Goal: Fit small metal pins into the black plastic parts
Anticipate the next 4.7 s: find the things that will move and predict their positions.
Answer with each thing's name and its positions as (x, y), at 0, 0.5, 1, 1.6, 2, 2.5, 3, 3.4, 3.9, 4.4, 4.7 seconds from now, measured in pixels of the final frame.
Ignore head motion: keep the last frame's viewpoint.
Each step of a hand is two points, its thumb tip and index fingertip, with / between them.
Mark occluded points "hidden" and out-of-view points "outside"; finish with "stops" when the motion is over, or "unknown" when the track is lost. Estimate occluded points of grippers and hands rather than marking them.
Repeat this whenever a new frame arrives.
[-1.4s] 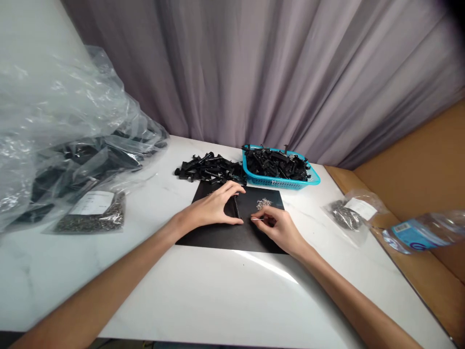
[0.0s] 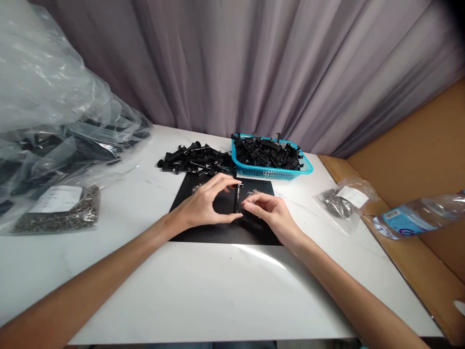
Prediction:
right hand: (246, 205)/(245, 206) (243, 210)/(242, 211) (248, 205)/(249, 208) (247, 210)/(249, 209) (247, 208)/(245, 206) (242, 211)/(243, 212) (240, 216)/(240, 217) (242, 216)/(239, 220) (237, 217)/(240, 218) (250, 201)/(250, 206) (263, 191)/(251, 203)

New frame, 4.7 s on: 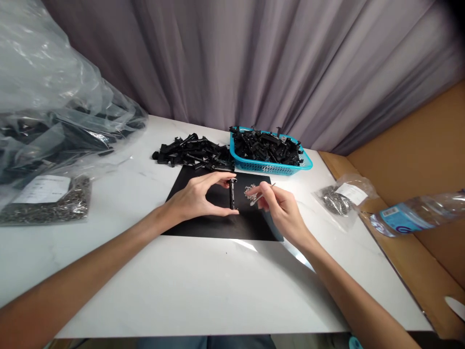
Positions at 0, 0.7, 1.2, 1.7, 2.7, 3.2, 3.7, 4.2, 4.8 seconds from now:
black plastic part: (232, 194) (228, 193) (226, 194) (228, 188) (232, 203) (236, 210) stops
thin metal tool: (262, 195) (241, 203) (238, 205) (271, 191) hidden hidden hidden hidden hidden
left hand: (235, 213)/(237, 178) (229, 205)/(231, 179) (227, 204)/(230, 181) (233, 204)/(230, 175) (234, 222)/(236, 191) (238, 229)/(237, 200) stops
right hand: (261, 186)/(248, 198) (247, 200)/(239, 205) (245, 203)/(236, 208) (271, 183)/(267, 198) (257, 202)/(251, 193) (249, 200)/(246, 200) (243, 198)/(241, 199) stops

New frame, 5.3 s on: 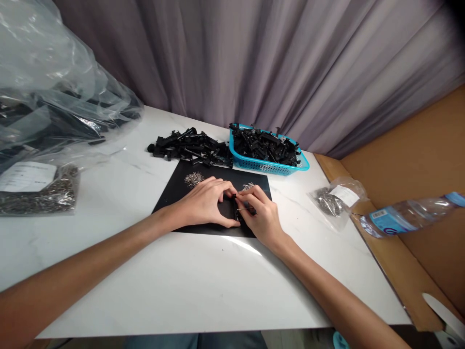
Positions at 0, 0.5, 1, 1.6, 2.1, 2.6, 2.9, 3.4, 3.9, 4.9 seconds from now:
black plastic part: (236, 208) (236, 208) (235, 208) (236, 208) (235, 209) (234, 195) (251, 168) hidden hidden hidden
thin metal tool: hidden hidden (245, 194) (243, 196) (266, 188) hidden hidden hidden hidden hidden
left hand: (237, 225)/(233, 199) (238, 226)/(233, 199) (238, 226)/(233, 199) (239, 226)/(235, 201) (239, 226)/(235, 200) (231, 209)/(237, 185) (213, 177)/(214, 165) (182, 161)/(196, 156) (187, 157)/(192, 158) (199, 154)/(200, 145)
right hand: (242, 200)/(237, 202) (265, 189)/(250, 187) (248, 191)/(247, 194) (245, 192)/(242, 196) (264, 180)/(258, 196) (235, 203)/(234, 200) (252, 174)/(248, 173) (252, 158)/(249, 164) (210, 214)/(207, 202) (211, 198)/(206, 202)

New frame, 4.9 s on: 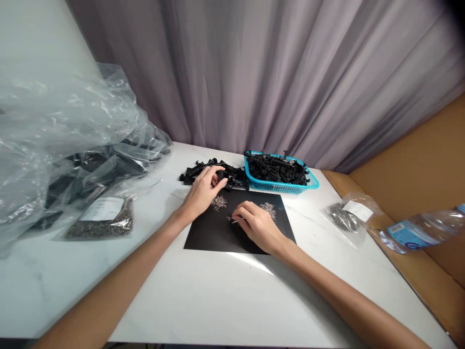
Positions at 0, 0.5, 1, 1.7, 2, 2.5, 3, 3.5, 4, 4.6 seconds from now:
black plastic part: (221, 176) (242, 197) (249, 206) (250, 201) (251, 200) (253, 209) (254, 210) (254, 211) (254, 214) (255, 216)
left hand: (226, 179)/(226, 171) (249, 211)/(248, 186) (253, 221)/(253, 197) (259, 216)/(255, 193) (256, 202)/(255, 200) (260, 226)/(260, 198) (258, 225)/(262, 201) (253, 223)/(260, 202) (252, 226)/(262, 205) (252, 229)/(261, 207)
right hand: (237, 216)/(233, 220) (262, 217)/(256, 216) (264, 213)/(258, 211) (267, 215)/(259, 215) (266, 214)/(262, 210) (266, 212)/(264, 215) (258, 220)/(259, 223) (257, 224)/(255, 226) (256, 227)/(259, 227) (260, 229)/(259, 229)

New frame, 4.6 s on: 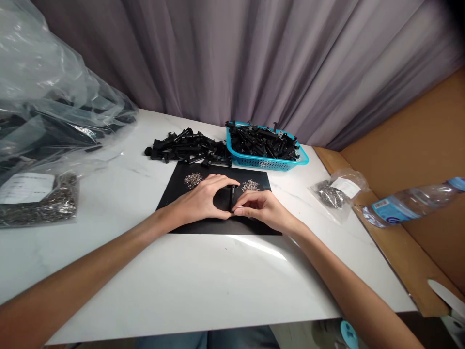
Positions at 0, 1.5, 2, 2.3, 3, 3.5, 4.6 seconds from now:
black plastic part: (232, 198) (228, 191) (228, 191) (226, 192) (224, 183) (224, 184) (231, 197)
thin metal tool: hidden (256, 204) (238, 200) (237, 200) (262, 188) (268, 203) (256, 204)
left hand: (228, 212)/(239, 188) (234, 206)/(234, 181) (233, 205)/(233, 180) (232, 205)/(230, 180) (233, 196)/(229, 173) (233, 196)/(228, 175) (235, 214)/(238, 187)
right hand: (235, 212)/(235, 213) (259, 180)/(250, 208) (241, 197)/(240, 200) (240, 198)/(236, 200) (264, 184)/(258, 193) (266, 201)/(262, 205) (245, 199)/(241, 200)

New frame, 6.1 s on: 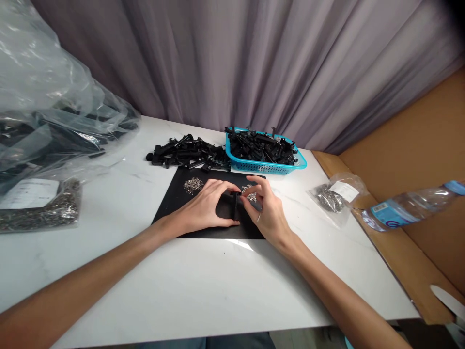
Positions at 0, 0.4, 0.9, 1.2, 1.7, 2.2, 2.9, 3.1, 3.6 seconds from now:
thin metal tool: (259, 216) (255, 219) (249, 224) (250, 216) (250, 218) (247, 209) (250, 212) (250, 213) (242, 223)
right hand: (247, 198)/(246, 180) (249, 197)/(245, 179) (248, 196)/(240, 181) (250, 194)/(244, 180) (250, 196)/(243, 184) (247, 194)/(241, 194) (247, 197)/(247, 205) (246, 196)/(245, 204) (242, 200)/(238, 202)

